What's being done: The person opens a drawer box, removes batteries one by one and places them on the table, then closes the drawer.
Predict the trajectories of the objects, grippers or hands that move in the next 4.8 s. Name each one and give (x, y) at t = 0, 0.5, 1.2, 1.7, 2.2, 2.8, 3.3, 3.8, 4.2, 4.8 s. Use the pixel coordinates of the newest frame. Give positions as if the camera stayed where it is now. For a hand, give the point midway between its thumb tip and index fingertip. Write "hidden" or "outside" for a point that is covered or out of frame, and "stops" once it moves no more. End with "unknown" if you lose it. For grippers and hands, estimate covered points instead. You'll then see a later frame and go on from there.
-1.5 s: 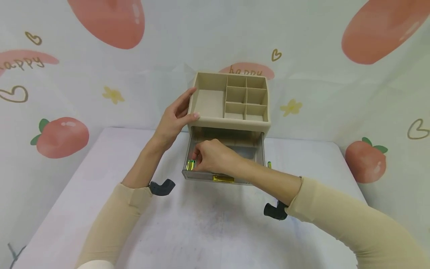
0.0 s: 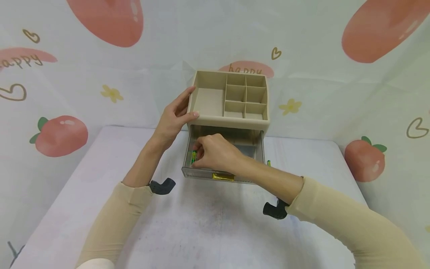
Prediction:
green and gold battery: (194, 157) (201, 153) (211, 148) (225, 144) (240, 143) (258, 141) (273, 141) (279, 147) (281, 149) (284, 151)
right hand: (191, 161) (198, 157) (208, 151) (223, 147) (239, 146) (258, 144) (272, 145) (279, 149) (281, 152) (284, 153)

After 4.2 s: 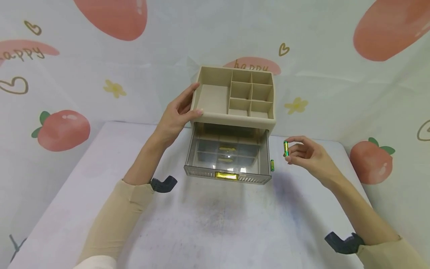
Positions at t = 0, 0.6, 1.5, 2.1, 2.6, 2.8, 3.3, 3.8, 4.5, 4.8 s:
green and gold battery: (286, 149) (288, 151) (285, 158) (283, 161) (280, 163) stops
right hand: (286, 152) (288, 152) (285, 160) (283, 163) (279, 165) (279, 166) (278, 166) (279, 165) (284, 163) (284, 166)

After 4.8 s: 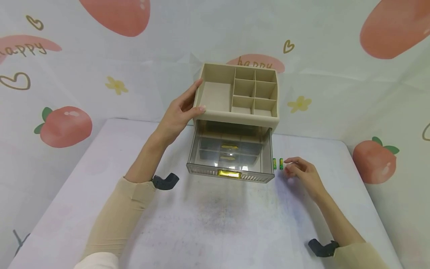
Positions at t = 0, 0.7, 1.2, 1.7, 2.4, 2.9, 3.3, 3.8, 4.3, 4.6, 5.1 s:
right hand: (286, 165) (285, 172) (282, 180) (274, 192) (255, 195) (235, 191) (230, 185) (226, 179) (224, 175) (224, 172) (224, 164)

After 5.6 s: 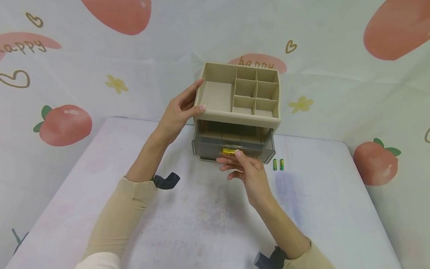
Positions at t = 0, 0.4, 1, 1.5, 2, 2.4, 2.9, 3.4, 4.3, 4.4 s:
clear drawer with gold handle: (233, 144) (233, 141) (234, 137) (235, 134) stops
right hand: (226, 155) (226, 149) (227, 142) (228, 136) (228, 133) (228, 132) (227, 135) (225, 143) (223, 153) (223, 153)

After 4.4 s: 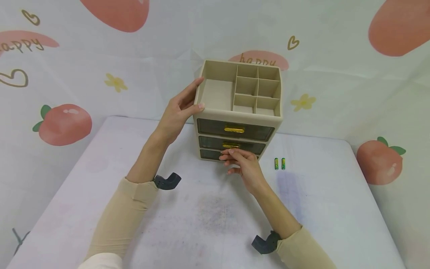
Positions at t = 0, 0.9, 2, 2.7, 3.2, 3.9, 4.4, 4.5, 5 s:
clear drawer with gold handle: (232, 146) (231, 146) (231, 146) (231, 150) (231, 152) (231, 157) (231, 160) stops
right hand: (223, 153) (224, 147) (225, 148) (224, 155) (224, 160) (223, 170) (223, 176) (223, 178) (222, 182)

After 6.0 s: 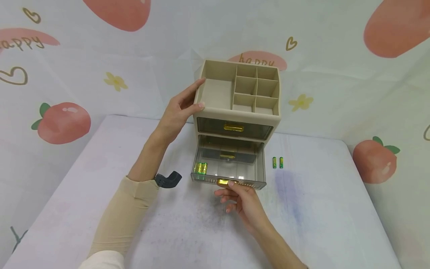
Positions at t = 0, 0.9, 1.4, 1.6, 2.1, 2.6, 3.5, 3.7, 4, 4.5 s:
right hand: (221, 186) (219, 190) (213, 198) (211, 201) (209, 201) (210, 194) (211, 178) (210, 174) (210, 169) (208, 164)

